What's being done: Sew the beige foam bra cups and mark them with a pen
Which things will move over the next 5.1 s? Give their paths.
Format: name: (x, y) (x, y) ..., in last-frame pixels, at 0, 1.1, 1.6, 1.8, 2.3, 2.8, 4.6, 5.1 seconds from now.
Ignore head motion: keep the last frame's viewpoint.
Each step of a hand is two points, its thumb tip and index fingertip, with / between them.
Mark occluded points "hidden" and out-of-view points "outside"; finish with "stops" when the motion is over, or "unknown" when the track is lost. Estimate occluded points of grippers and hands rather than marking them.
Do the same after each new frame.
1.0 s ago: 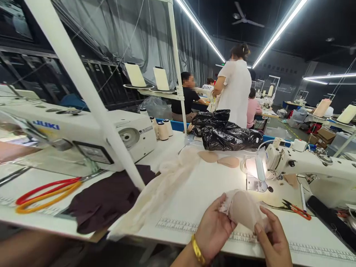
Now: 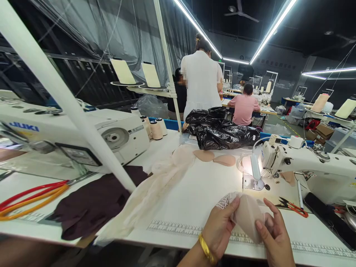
beige foam bra cup with lace: (248, 216) (253, 214) (250, 211) (258, 220) (255, 210) (256, 210) (255, 197) (258, 193)
left hand: (241, 196)/(243, 196) (248, 193)/(251, 197) (251, 194)/(255, 198) (262, 231)/(267, 227) (245, 206)/(244, 212) (245, 201)/(243, 206) unknown
right hand: (259, 219)/(263, 200) (260, 219)/(266, 199) (258, 227)/(268, 199) (262, 222)/(263, 200) (263, 194)/(253, 197) (264, 193)/(255, 190) (264, 199)/(257, 204) (269, 193)/(261, 192)

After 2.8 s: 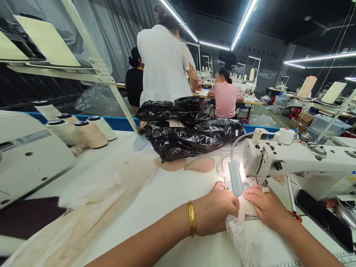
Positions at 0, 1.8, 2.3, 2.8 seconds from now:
beige foam bra cup with lace: (244, 228) (241, 211) (245, 204) (247, 200)
right hand: (253, 200)/(242, 199) (253, 211)/(245, 220) (259, 201)/(249, 202) (259, 194)/(251, 192)

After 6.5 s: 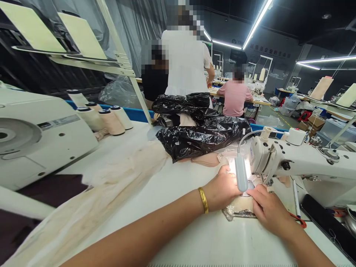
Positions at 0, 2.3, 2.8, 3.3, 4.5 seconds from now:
sheer cream lace piece: hidden (128, 179) (144, 201) (169, 235) (212, 218)
left hand: (239, 189)/(239, 195) (135, 192)/(137, 182) unknown

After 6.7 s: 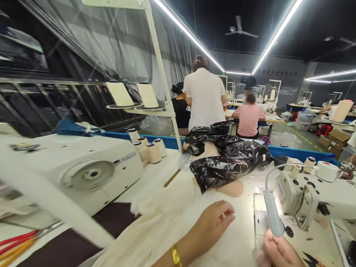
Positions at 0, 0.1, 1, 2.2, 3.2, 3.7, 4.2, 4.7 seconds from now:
sheer cream lace piece: hidden (261, 259) outside (257, 232) (247, 223) stops
beige foam bra cup: (231, 188) (231, 188) (238, 191) (262, 239) (270, 243) stops
left hand: (232, 219)/(232, 221) (232, 213)/(235, 211) (231, 180)/(233, 179) (247, 251)/(250, 260) (264, 244)/(259, 251) (265, 244)/(259, 251) (265, 244)/(262, 251) (267, 244)/(268, 252)

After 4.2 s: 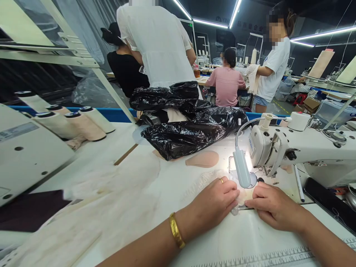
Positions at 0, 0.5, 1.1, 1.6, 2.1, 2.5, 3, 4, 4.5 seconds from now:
sheer cream lace piece: (217, 185) (217, 185) (224, 172) (224, 164) (224, 160) (236, 188) (201, 229) (210, 232) (247, 264)
beige foam bra cup: (243, 195) (244, 195) (245, 188) (245, 181) (243, 177) (240, 189) (220, 241) (240, 245) (256, 230)
left hand: (237, 198)/(234, 204) (238, 198)/(239, 203) (243, 188)/(244, 190) (245, 184)/(244, 187) (242, 177)/(241, 182) (230, 189)/(238, 190) (210, 234)/(215, 210) (230, 227)/(237, 220) outside
right hand: (260, 205)/(247, 210) (258, 203)/(246, 206) (257, 192)/(248, 192) (257, 191)/(248, 190) (257, 189)/(249, 190) (249, 191)/(246, 187) (236, 259)/(235, 225) (249, 240)/(255, 200) (256, 206)/(251, 214)

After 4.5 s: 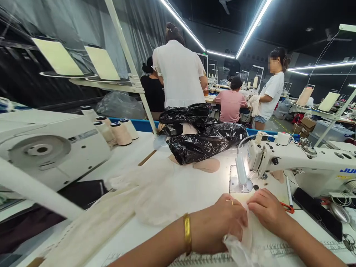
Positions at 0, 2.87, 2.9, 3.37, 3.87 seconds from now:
sheer cream lace piece: (240, 248) (242, 206) (242, 206) (243, 206) (239, 194)
beige foam bra cup: (249, 222) (245, 189) (245, 189) (245, 189) (241, 186)
right hand: (251, 206)/(246, 214) (261, 188)/(253, 188) (261, 187)/(254, 187) (261, 188)/(254, 185) (247, 204)/(244, 198)

